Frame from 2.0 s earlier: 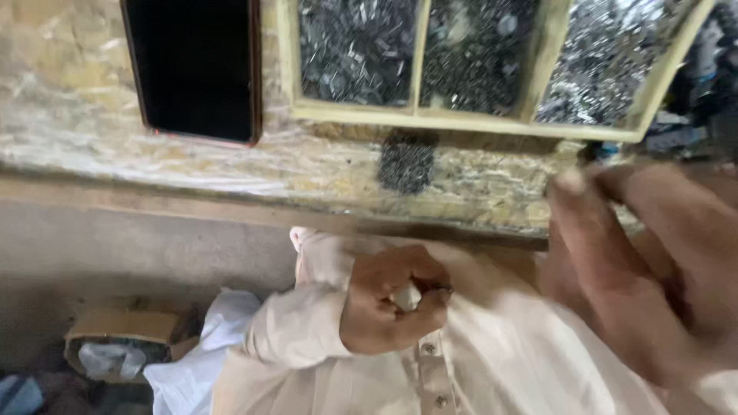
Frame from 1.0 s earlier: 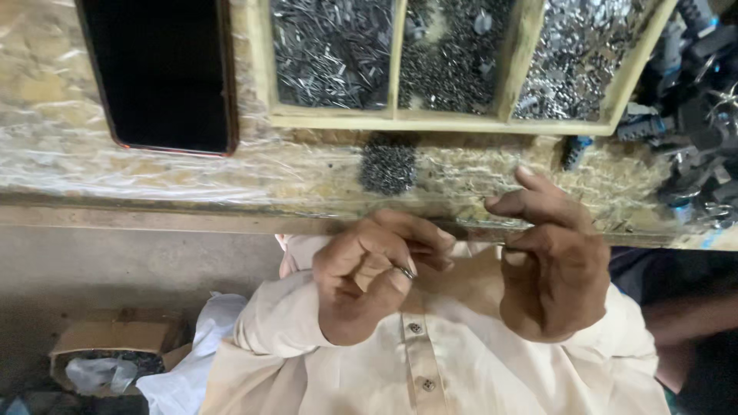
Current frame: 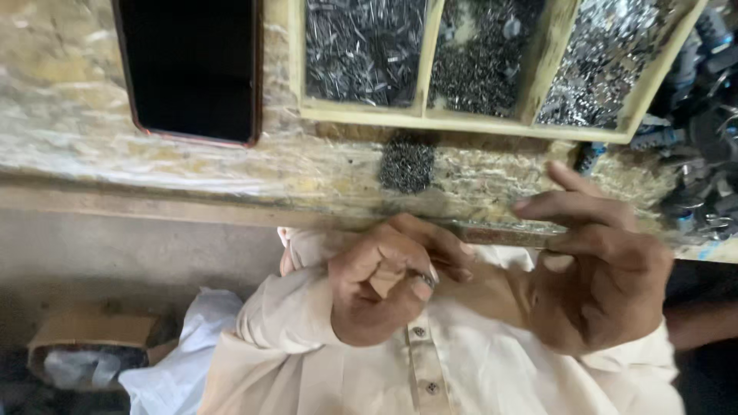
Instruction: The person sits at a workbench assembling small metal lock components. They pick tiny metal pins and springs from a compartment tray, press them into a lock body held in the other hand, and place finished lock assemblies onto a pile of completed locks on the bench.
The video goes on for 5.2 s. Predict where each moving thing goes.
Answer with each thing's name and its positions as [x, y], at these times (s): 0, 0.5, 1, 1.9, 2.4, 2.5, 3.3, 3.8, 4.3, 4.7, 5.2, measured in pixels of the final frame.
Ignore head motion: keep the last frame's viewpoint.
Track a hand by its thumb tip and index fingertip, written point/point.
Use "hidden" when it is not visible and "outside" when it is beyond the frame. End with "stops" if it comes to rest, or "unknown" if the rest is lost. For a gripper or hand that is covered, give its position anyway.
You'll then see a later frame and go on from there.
small metal wafer stack: [424, 279] [464, 261] [468, 265] [462, 266] [465, 224] [466, 229] [470, 269] [470, 271] [466, 271] [461, 271] [437, 230]
left hand: [426, 269]/[428, 258] [454, 258]/[455, 257] [461, 266]/[463, 253] [446, 269]/[451, 260] [454, 231]/[468, 230] [446, 217]/[460, 216] [460, 271]/[459, 260] [459, 276]/[454, 265] [455, 277]/[450, 269] [451, 274]/[447, 266] [428, 243]/[421, 231]
right hand: [488, 234]/[539, 223] [492, 260]/[496, 255] [496, 262]/[498, 256] [476, 265]/[487, 261] [520, 247]/[544, 237] [525, 249]/[545, 236] [479, 273]/[484, 261] [490, 266]/[489, 255] [486, 263]/[484, 255] [479, 261]/[481, 254] [390, 119]/[384, 84]

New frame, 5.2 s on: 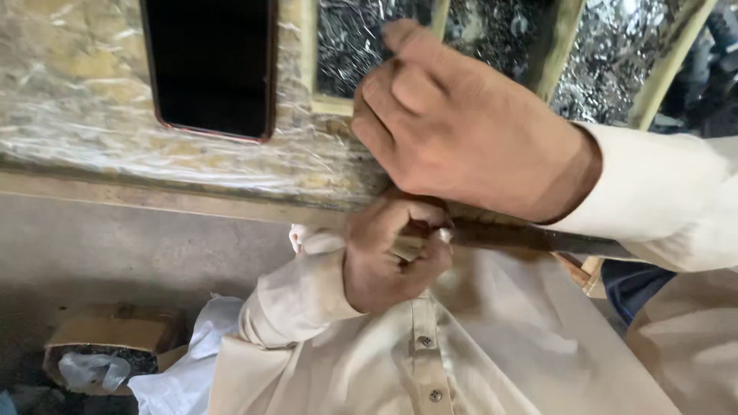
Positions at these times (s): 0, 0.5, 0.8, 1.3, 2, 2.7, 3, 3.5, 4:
small metal wafer stack: [447, 231] [461, 243] [450, 238] [470, 256] [473, 266] [445, 237] [462, 242] [441, 240] [465, 286]
grey lock cylinder: hidden hidden hidden hidden hidden hidden hidden [543, 148] [473, 276]
left hand: [438, 244]/[431, 231] [449, 248]/[452, 235] [439, 236]/[428, 218] [456, 258]/[460, 247] [458, 272]/[462, 264] [435, 237]/[438, 230] [451, 242]/[455, 229] [444, 245]/[446, 234] [446, 280]/[457, 278]
right hand: [401, 117]/[394, 81] [452, 92]/[440, 77] [403, 92]/[397, 80] [480, 255]/[501, 259] [470, 263]/[495, 256] [539, 107]/[575, 73] outside [544, 132]/[544, 118] [493, 272]/[494, 246]

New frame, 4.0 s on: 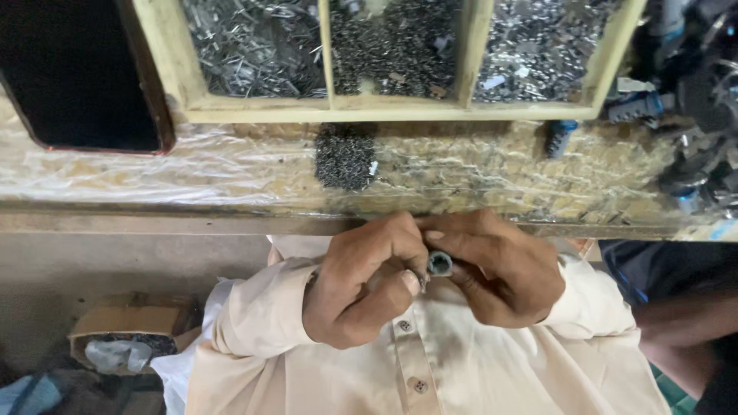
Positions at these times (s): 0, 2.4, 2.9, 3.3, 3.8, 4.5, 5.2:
grey lock cylinder: [439, 264] [422, 235] [418, 218] [400, 251] [442, 296] [427, 244] [414, 246]
blue lock cap: hidden hidden [454, 233] [412, 250] [457, 300] [439, 249] [425, 248]
black keys on ring with lock cylinder: [559, 138] [559, 138] [559, 138] [559, 138] [559, 138] [559, 138] [527, 211]
left hand: [403, 275]/[412, 274] [409, 245]/[409, 243] [412, 239]/[404, 233] [391, 247]/[397, 222] [439, 299]/[448, 268] [432, 254]/[440, 235] [420, 248]/[431, 225]
right hand: [463, 256]/[457, 233] [619, 13]/[593, 7] [472, 240]/[483, 206] [430, 256]/[443, 236] [447, 292]/[457, 278] [619, 131]/[625, 100] [508, 244]/[465, 209]

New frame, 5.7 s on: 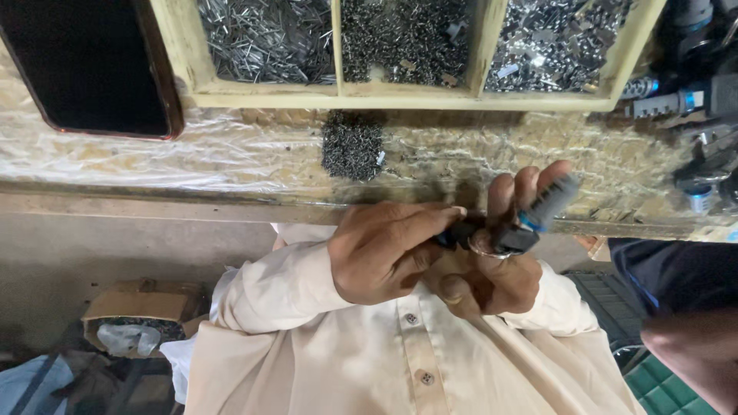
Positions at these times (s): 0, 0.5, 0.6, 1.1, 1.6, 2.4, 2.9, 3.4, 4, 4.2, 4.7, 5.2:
small metal wafer stack: hidden hidden hidden hidden hidden [405, 283] [408, 254] [446, 256] [435, 263] [396, 262] [429, 223] [418, 220]
left hand: [444, 249]/[442, 215] [435, 263]/[391, 153] [440, 261]/[409, 164] [429, 259]/[415, 205] [432, 248]/[429, 209] [402, 282]/[396, 271] [401, 256]/[399, 244] [434, 266]/[431, 250] [431, 261]/[424, 249] [397, 254]/[391, 242] [422, 229]/[414, 222] [411, 223]/[406, 211]
right hand: [457, 262]/[498, 240] [611, 13]/outside [604, 51]/[579, 4] [605, 93]/[606, 69] [535, 183]/[548, 172] [475, 188]/[482, 182] [489, 200]/[492, 188] [471, 256]/[473, 250] [433, 257]/[439, 246] [382, 184]/[376, 149] [403, 73]/[387, 41] [365, 68]/[345, 29]

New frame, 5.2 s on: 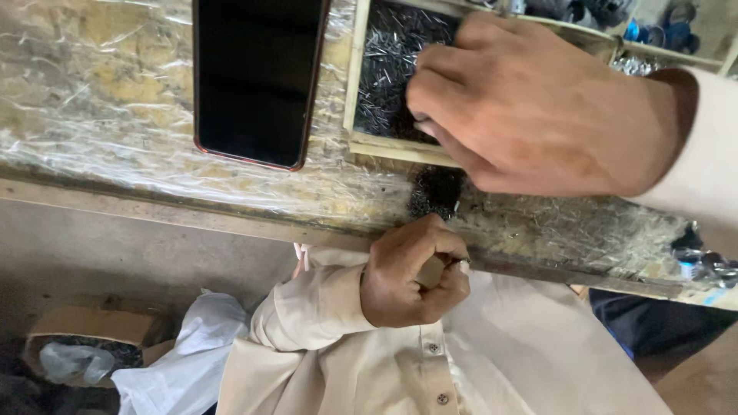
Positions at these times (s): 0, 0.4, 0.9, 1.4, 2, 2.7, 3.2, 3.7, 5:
small metal wafer stack: [465, 263] [470, 255] [471, 264] [470, 264] [457, 285] [476, 288] [483, 293] [462, 265] [491, 294]
left hand: [455, 265]/[457, 254] [460, 259]/[462, 250] [464, 266]/[462, 259] [462, 265]/[464, 260] [455, 283]/[460, 275] [473, 288]/[475, 280] [467, 290]/[472, 280] [455, 267]/[457, 253] [500, 303]/[498, 287]
right hand: [442, 135]/[437, 106] [452, 119]/[451, 102] [480, 108]/[432, 71] [473, 140]/[473, 126] [520, 288]/[524, 280] [501, 294]/[507, 288] [490, 284]/[498, 267] unknown

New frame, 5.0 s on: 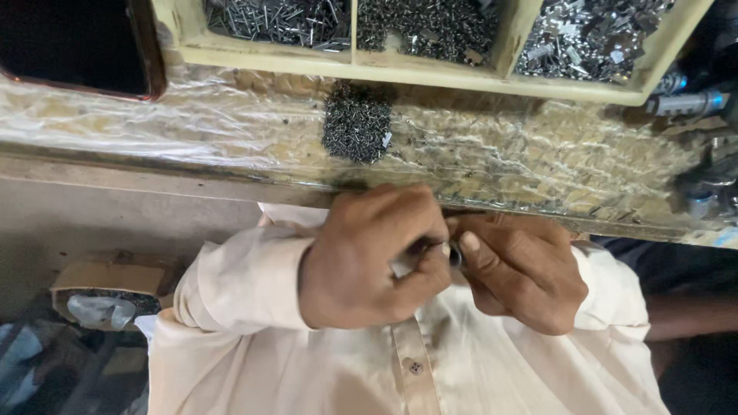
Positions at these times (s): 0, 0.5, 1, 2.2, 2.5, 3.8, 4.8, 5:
grey lock cylinder: [454, 255] [432, 249] [433, 227] [419, 256] [416, 263] [407, 212] [461, 231] hidden
blue lock cap: hidden hidden hidden [400, 237] [435, 277] [418, 218] [475, 237] [470, 247]
bunch of black keys with several lock cylinders: hidden hidden hidden hidden hidden hidden [547, 202] [526, 208]
left hand: [457, 256]/[453, 237] [407, 260]/[408, 257] [416, 234]/[412, 236] [396, 227]/[381, 201] [409, 284]/[425, 263] [418, 225]/[422, 200] [472, 241]/[479, 218] [466, 249]/[476, 224]
right hand: [482, 244]/[491, 235] outside unknown

